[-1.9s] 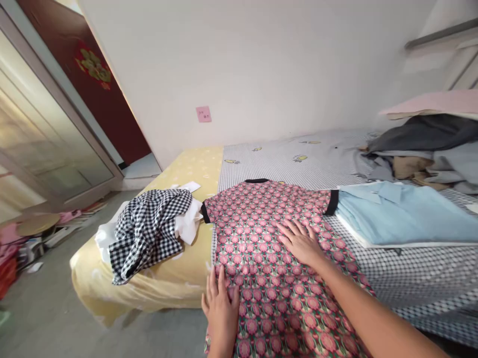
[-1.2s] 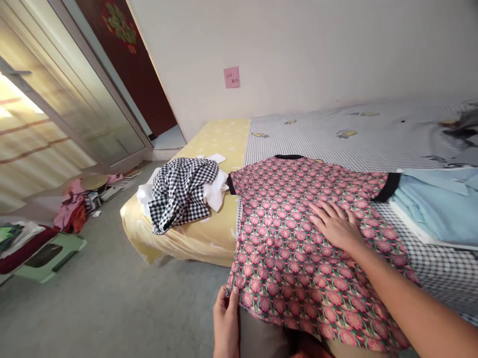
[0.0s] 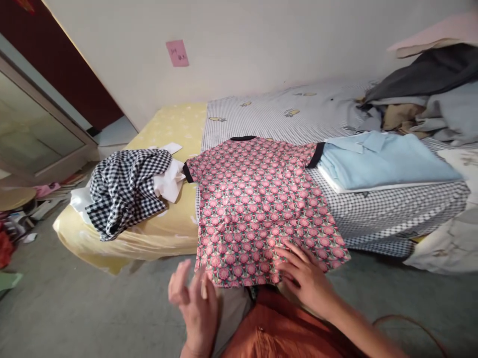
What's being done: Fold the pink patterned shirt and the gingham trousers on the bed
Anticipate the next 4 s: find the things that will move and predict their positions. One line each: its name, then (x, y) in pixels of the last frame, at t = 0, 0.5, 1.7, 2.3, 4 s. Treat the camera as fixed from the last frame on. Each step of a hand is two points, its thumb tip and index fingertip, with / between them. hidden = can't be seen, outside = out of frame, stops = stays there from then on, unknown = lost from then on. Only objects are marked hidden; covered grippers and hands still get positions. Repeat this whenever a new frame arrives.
left hand: (207, 275)/(205, 264) (244, 277)/(249, 266) (216, 270)/(222, 269) (198, 272)/(207, 262) unknown
right hand: (285, 275)/(275, 269) (286, 243)/(281, 249) (289, 270)/(295, 283) (283, 272)/(290, 283) (322, 229)/(318, 228)

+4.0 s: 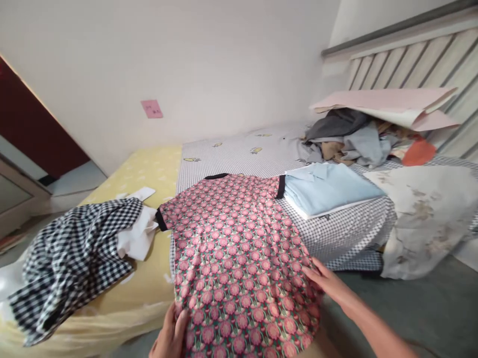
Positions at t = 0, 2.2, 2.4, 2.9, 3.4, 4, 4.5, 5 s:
pink patterned shirt: (238, 257) (240, 244) (228, 228) stops
right hand: (303, 262)/(300, 260) (287, 231)/(281, 227) (244, 218)/(240, 210) (242, 223)/(236, 214) (240, 222)/(235, 212) (249, 204)/(250, 195) (252, 205)/(252, 196) (227, 229)/(223, 220)

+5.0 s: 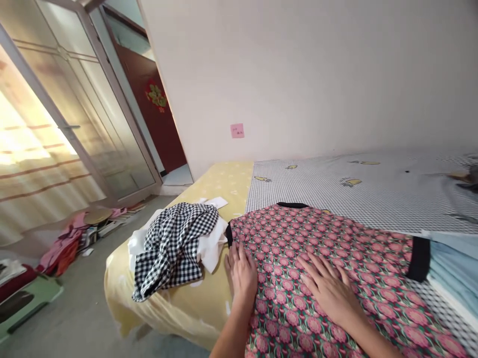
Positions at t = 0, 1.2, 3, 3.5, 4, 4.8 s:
pink patterned shirt: (310, 278) (338, 272) (332, 296) (334, 287) (343, 298) (362, 322)
left hand: (244, 256)/(240, 243) (287, 237)/(291, 236) unknown
right hand: (303, 275)/(297, 259) (303, 272)/(296, 255) (301, 238)/(295, 236) (295, 236)/(297, 237) (334, 309)/(326, 293) outside

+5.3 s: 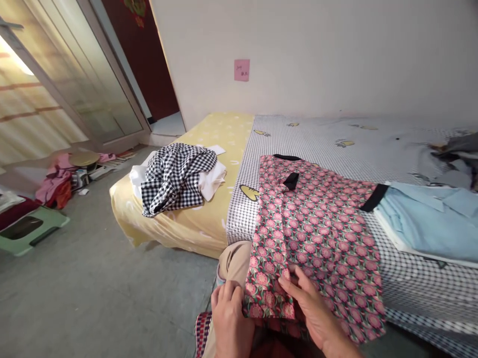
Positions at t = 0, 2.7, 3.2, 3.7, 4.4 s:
pink patterned shirt: (312, 234) (300, 214) (300, 214) (302, 208) (303, 208)
right hand: (280, 277)/(281, 272) (256, 193)/(259, 182) (257, 195)/(258, 184) (293, 177)/(290, 167) (302, 179)/(297, 177)

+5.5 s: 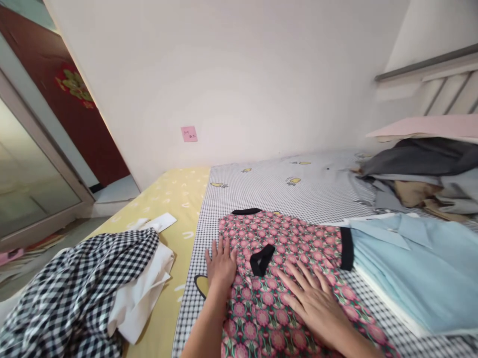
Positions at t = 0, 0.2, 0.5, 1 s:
left hand: (234, 248)/(227, 237) (236, 250)/(231, 238) (306, 352)/(299, 313) outside
right hand: (284, 293)/(276, 270) (283, 290)/(275, 268) (285, 288)/(276, 266) outside

